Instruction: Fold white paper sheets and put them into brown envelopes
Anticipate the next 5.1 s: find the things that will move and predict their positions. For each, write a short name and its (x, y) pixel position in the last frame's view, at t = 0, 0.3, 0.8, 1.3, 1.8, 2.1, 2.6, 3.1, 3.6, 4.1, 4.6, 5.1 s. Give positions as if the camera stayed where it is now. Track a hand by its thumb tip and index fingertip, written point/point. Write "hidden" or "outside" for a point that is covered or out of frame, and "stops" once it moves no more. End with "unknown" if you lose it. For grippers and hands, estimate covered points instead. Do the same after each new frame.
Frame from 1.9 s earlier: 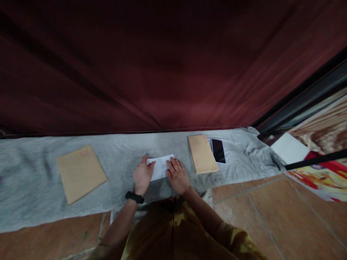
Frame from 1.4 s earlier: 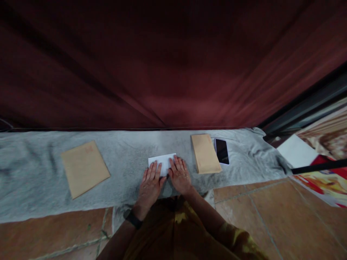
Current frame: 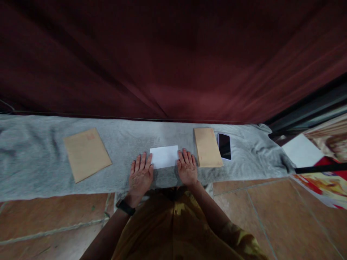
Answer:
left hand: (152, 166)/(151, 155) (150, 167)/(147, 155) (161, 182)/(160, 168) (161, 184)/(159, 173) (161, 182)/(159, 171) (161, 183)/(159, 169) (159, 183)/(156, 170) (169, 179)/(168, 166) (160, 181)/(156, 168) (153, 159)/(151, 154) (154, 157)/(152, 159) (160, 175)/(166, 170)
right hand: (179, 162)/(180, 152) (179, 162)/(180, 152) (172, 163)/(172, 152) (150, 165)/(147, 158) (150, 158)/(149, 150) (160, 168)/(162, 157) (175, 168)/(178, 156) (176, 168)/(179, 156) (176, 168)/(179, 156) (176, 168)/(178, 156) (179, 166)/(180, 156) (176, 159)/(173, 158)

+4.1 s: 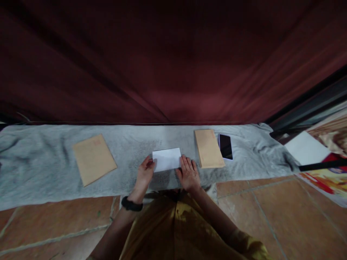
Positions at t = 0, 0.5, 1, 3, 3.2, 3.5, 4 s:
folded white paper: (167, 160) (166, 159) (170, 160) (175, 146) stops
brown envelope: (94, 160) (94, 160) (94, 160) (94, 159) (106, 156) (131, 157) (134, 158)
left hand: (156, 161)/(153, 157) (157, 159)/(154, 162) (163, 177)/(169, 172) (91, 168)/(84, 172) (105, 167)/(98, 170) (135, 169)/(127, 171) (158, 173)/(159, 165)
right hand: (178, 170)/(180, 158) (181, 168)/(181, 157) (178, 160)/(175, 160) (185, 152)/(186, 147) (186, 153)/(188, 147) (186, 153)/(188, 146) (187, 159)/(187, 149)

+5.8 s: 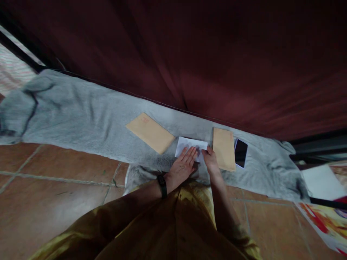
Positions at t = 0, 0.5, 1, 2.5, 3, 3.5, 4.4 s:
left hand: (194, 167)/(197, 152) (187, 161)/(187, 148) (191, 156)/(188, 144) (186, 163)/(185, 149) (183, 165)/(181, 149) (184, 167)/(183, 152) (178, 173)/(178, 161)

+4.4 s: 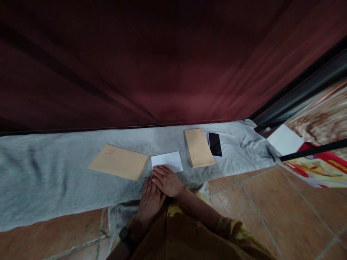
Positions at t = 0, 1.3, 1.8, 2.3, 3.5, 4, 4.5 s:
left hand: (164, 192)/(161, 179) (163, 192)/(161, 176) (182, 167)/(181, 156) (168, 174)/(161, 161) (165, 192)/(160, 179) stops
right hand: (152, 181)/(151, 174) (175, 185)/(174, 172) (175, 184)/(174, 174) (177, 184)/(175, 171) (153, 173)/(151, 164) (158, 167)/(156, 159) (174, 165)/(176, 154)

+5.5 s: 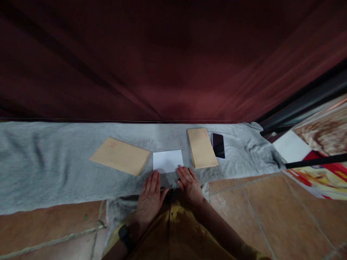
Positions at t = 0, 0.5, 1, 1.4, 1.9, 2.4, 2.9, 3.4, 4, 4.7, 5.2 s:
folded white paper: (168, 161) (168, 161) (168, 161) (168, 161) (169, 160) (169, 161) (169, 161) (168, 163) (168, 162) (171, 162) (160, 167)
left hand: (167, 189)/(162, 173) (168, 189)/(162, 175) (181, 172)/(180, 159) (179, 165)/(176, 153) (168, 174)/(164, 161) (166, 183)/(160, 168) (170, 191)/(166, 177) (171, 192)/(168, 176) (141, 172)/(137, 163) (141, 169)/(136, 161) (139, 171)/(142, 165)
right hand: (179, 181)/(176, 170) (179, 181)/(176, 170) (179, 182)/(176, 170) (179, 181)/(177, 170) (179, 181)/(177, 170) (179, 179)/(175, 169) (156, 170)/(151, 165) (163, 167)/(161, 160) (177, 166)/(181, 155) (179, 164)/(178, 162) (171, 166)/(168, 166)

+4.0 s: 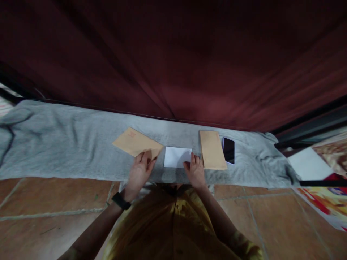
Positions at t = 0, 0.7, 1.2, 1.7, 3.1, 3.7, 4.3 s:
folded white paper: (178, 157) (182, 157) (172, 160) (179, 156) (177, 155) (175, 153) (178, 151)
brown envelope: (138, 144) (138, 144) (138, 145) (141, 149) (144, 148) (147, 150) (150, 152)
left hand: (155, 161)/(152, 153) (154, 159)/(151, 152) (152, 161)/(155, 156) (156, 163)/(160, 159) (165, 157)/(166, 156) (169, 156)/(167, 154) (173, 160)/(173, 157)
right hand: (186, 163)/(192, 153) (189, 160)/(188, 159) (182, 161)/(179, 160) (188, 157)/(185, 157) (186, 159)/(182, 159) (186, 157)/(182, 157) (180, 157)/(176, 156)

